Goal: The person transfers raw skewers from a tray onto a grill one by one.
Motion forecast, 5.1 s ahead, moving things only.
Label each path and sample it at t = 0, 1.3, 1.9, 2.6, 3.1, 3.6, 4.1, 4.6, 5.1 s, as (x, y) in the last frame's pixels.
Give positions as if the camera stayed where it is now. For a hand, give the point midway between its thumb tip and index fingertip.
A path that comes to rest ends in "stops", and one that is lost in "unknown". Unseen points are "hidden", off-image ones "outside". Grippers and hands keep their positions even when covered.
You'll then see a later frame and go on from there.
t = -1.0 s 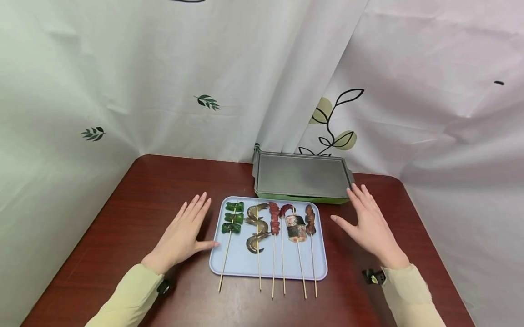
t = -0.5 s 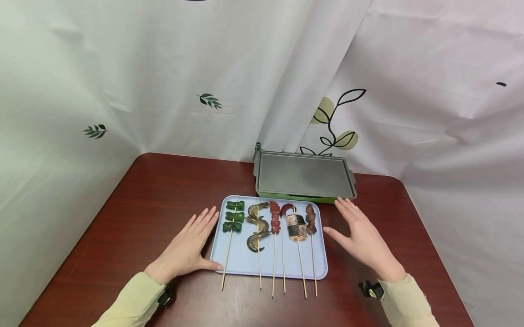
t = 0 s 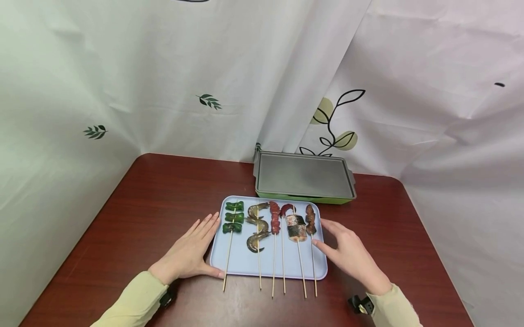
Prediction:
brown meat skewer: (311, 225) (311, 224) (315, 221) (326, 208) (348, 170) (348, 177) (343, 177) stops
right hand: (315, 232) (311, 253) (319, 253) (333, 242) (351, 201) (350, 199) (347, 199) (352, 191) (331, 212)

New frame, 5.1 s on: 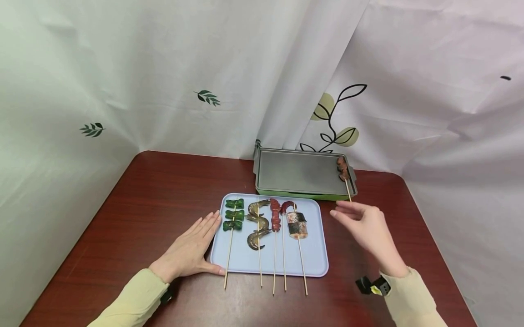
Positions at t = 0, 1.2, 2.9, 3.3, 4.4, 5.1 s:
silver-skinned fish skewer: (297, 230) (298, 230) (327, 177) (336, 162) (329, 171) (328, 171)
right hand: (332, 209) (297, 258) (332, 208) (341, 187) (332, 190) (329, 190)

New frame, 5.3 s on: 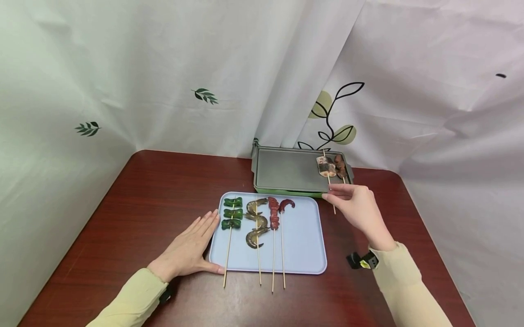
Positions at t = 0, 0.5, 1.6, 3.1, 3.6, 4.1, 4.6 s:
curled red tentacle skewer: (282, 209) (282, 209) (283, 208) (286, 204) (295, 190) (302, 170) (315, 147)
right hand: (324, 192) (307, 215) (279, 249) (292, 253) (303, 243) (310, 222) (318, 190)

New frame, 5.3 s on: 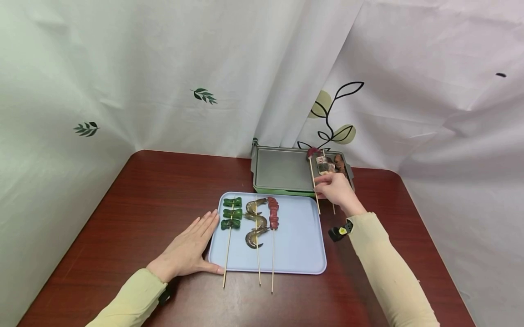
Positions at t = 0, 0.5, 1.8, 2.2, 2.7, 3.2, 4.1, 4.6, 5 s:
right hand: (313, 185) (313, 186) (312, 186) (301, 204) (284, 231) (273, 249) (272, 255) (276, 253) (279, 253)

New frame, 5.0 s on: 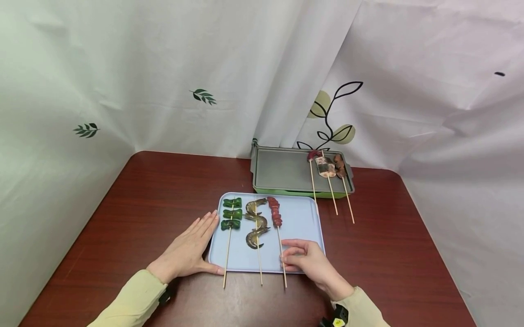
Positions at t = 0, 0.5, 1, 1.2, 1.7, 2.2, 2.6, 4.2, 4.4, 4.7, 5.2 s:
red meat chunk skewer: (276, 217) (277, 215) (277, 214) (277, 213) (286, 192) (303, 159) (305, 155) (305, 165) stops
right hand: (279, 253) (281, 252) (284, 255) (286, 255) (292, 236) (304, 199) (305, 186) (307, 188) (307, 188) (303, 190) (296, 200)

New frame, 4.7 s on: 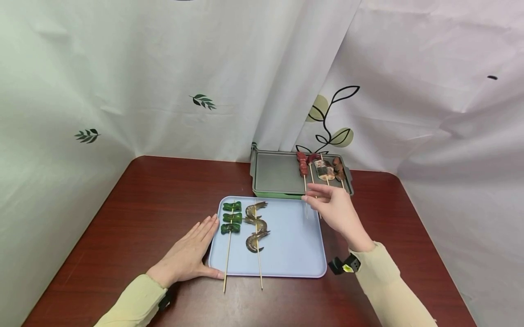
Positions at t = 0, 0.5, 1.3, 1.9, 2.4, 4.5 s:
right hand: (302, 193) (295, 202) (276, 233) (261, 255) (256, 260) (261, 264)

